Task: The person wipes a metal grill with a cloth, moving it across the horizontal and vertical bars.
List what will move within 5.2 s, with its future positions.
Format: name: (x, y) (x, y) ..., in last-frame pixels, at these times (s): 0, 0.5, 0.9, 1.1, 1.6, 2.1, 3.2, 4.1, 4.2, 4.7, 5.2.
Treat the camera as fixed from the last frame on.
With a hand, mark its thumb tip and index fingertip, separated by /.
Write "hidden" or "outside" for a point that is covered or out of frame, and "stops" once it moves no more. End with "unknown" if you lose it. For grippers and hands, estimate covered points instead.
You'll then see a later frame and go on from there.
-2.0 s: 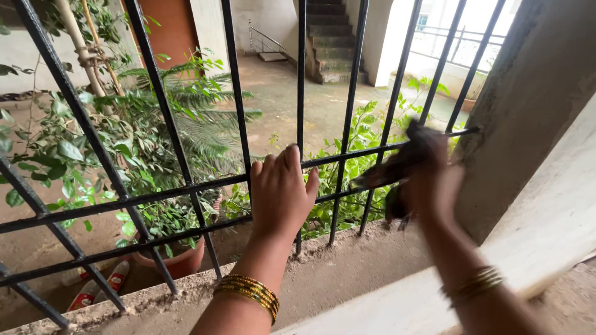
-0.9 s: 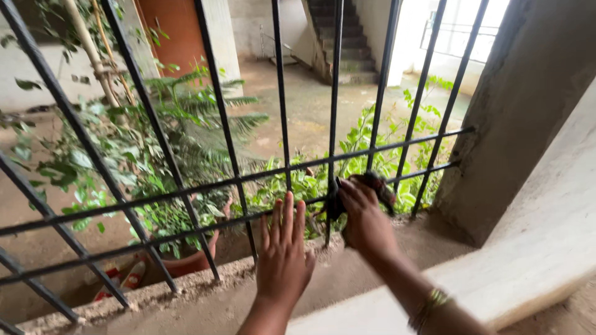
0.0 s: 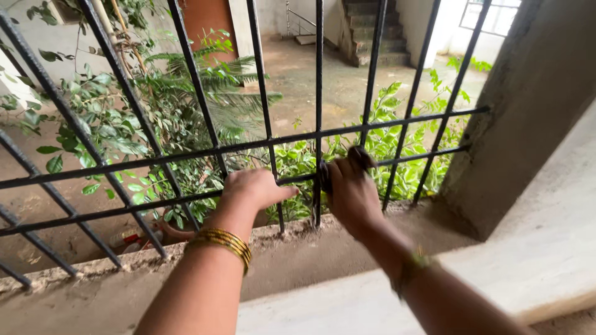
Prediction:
dark patterned cloth: (348, 166) (352, 185) (393, 174) (404, 161) (405, 158) (449, 149) (387, 196) (403, 191) (431, 190) (419, 193) (424, 190)
left hand: (298, 191)/(266, 189) (286, 185)/(265, 192) stops
right hand: (329, 182)/(330, 165) (322, 180)/(336, 175) (397, 169)/(390, 147) (386, 171)/(379, 148) (384, 172)/(373, 153) (420, 162)/(416, 146) (391, 178)/(386, 168) (420, 183)/(427, 168) (445, 180)/(465, 164) (421, 187)/(429, 179) (440, 186)/(440, 180)

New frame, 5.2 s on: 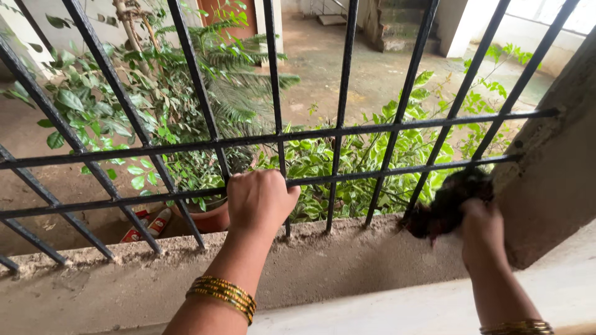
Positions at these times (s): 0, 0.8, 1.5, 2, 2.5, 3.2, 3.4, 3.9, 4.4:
dark patterned cloth: (449, 203) (443, 203) (485, 153) (475, 167) (335, 224) (325, 235) (305, 228) (303, 241) outside
left hand: (293, 185)/(273, 203) (296, 184)/(277, 201) (296, 186)/(276, 201) (296, 185)/(277, 201) (307, 183)/(280, 200) (291, 198)/(276, 175) (280, 210)/(267, 174) (219, 215)/(203, 177) outside
right hand: (469, 201)/(469, 193) (462, 193)/(475, 184) (502, 140)/(519, 130) (484, 170)/(500, 155) (345, 221)/(357, 202) (333, 235)/(343, 217) (303, 219)/(313, 209) (315, 229)/(323, 214) outside

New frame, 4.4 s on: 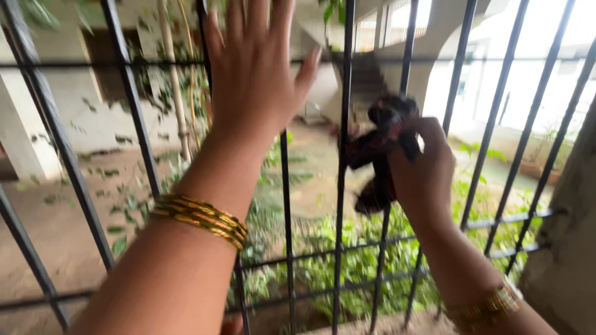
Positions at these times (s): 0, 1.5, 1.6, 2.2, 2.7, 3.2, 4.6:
dark patterned cloth: (382, 149) (389, 152) (386, 141) (388, 210) (283, 201) (259, 169) (215, 209)
left hand: (317, 51)/outside (291, 69)/(289, 37) (288, 70)/(287, 39) (291, 84)/(278, 48) (239, 153)/(240, 145) (288, 157)/(280, 157) (217, 202)/(179, 190)
right hand: (401, 139)/(409, 131) (406, 124)/(416, 119) (404, 109)/(417, 100) (398, 195)/(408, 187) (421, 172)/(414, 158) (349, 204)/(361, 191) (347, 214)/(365, 190)

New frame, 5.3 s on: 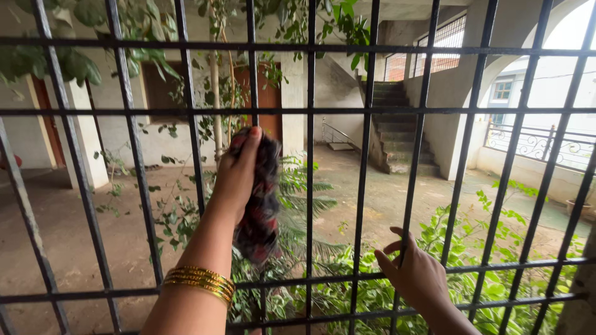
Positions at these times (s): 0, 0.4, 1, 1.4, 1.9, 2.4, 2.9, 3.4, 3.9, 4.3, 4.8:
dark patterned cloth: (261, 194) (265, 260) (325, 317) outside (246, 204) (265, 175) (266, 179) (282, 172) (276, 206) (266, 241) (284, 260)
left hand: (257, 139)/(267, 157) (250, 201)/(271, 229) (292, 277)/(290, 256) (279, 278)/(270, 256) (186, 152)/(163, 152) (212, 146)/(223, 157) (204, 149)/(219, 165) (209, 157)/(223, 164) (206, 164)/(220, 198) (201, 185)/(215, 218) (210, 211)/(219, 250)
right hand: (379, 254)/(395, 233) (383, 257)/(398, 235) (345, 318)/(343, 268) (321, 321)/(318, 300) (258, 203)/(266, 201) (275, 146)/(294, 131) (270, 129)/(254, 139) (291, 159)/(288, 158) (292, 183)/(281, 189) (286, 198)/(272, 209) (294, 227)/(278, 232)

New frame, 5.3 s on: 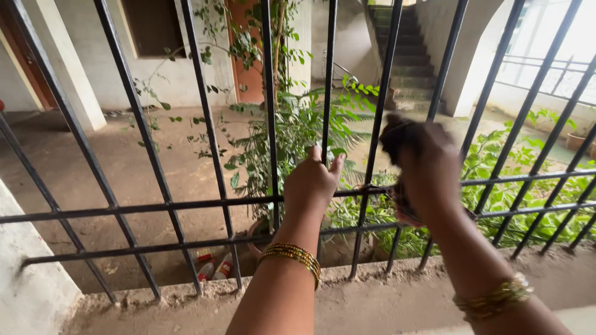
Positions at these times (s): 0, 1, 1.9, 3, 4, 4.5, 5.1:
dark patterned cloth: (402, 158) (382, 179) (363, 177) (419, 198) (436, 182) (444, 201) (519, 183)
left hand: (338, 154)/(314, 152) (321, 165)/(316, 170) (346, 181)/(305, 175) (340, 191)/(298, 183) (390, 192)/(347, 162) (400, 212)/(374, 181) (397, 214)/(375, 176)
right hand: (407, 147)/(417, 120) (393, 194)/(376, 180) (377, 195)/(367, 174) (428, 189)/(411, 170) (449, 188)/(440, 165) (455, 189)/(440, 170) (535, 169)/(534, 146)

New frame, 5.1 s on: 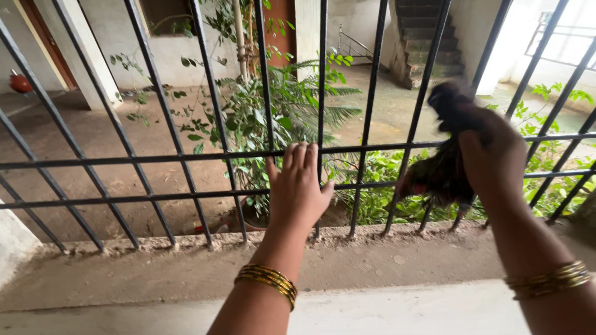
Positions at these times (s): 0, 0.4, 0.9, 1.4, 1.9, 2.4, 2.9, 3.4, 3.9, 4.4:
dark patterned cloth: (449, 149) (435, 155) (419, 153) (420, 166) (468, 132) (452, 165) (460, 170) (444, 131) (445, 131) (407, 131)
left hand: (331, 181)/(309, 142) (327, 181)/(305, 144) (328, 181)/(306, 143) (355, 165)/(324, 112) (369, 167)/(352, 128) (371, 166)/(347, 133) (365, 164)/(342, 133) (367, 162)/(345, 134) (367, 161)/(346, 133) (369, 161)/(350, 136)
right hand: (466, 134)/(464, 109) (435, 151)/(428, 133) (428, 153)/(415, 131) (429, 159)/(413, 132) (481, 129)/(467, 107) (455, 135)/(441, 132) (443, 149)/(440, 137) (456, 152)/(449, 126) (463, 157)/(452, 129) (406, 161)/(412, 115)

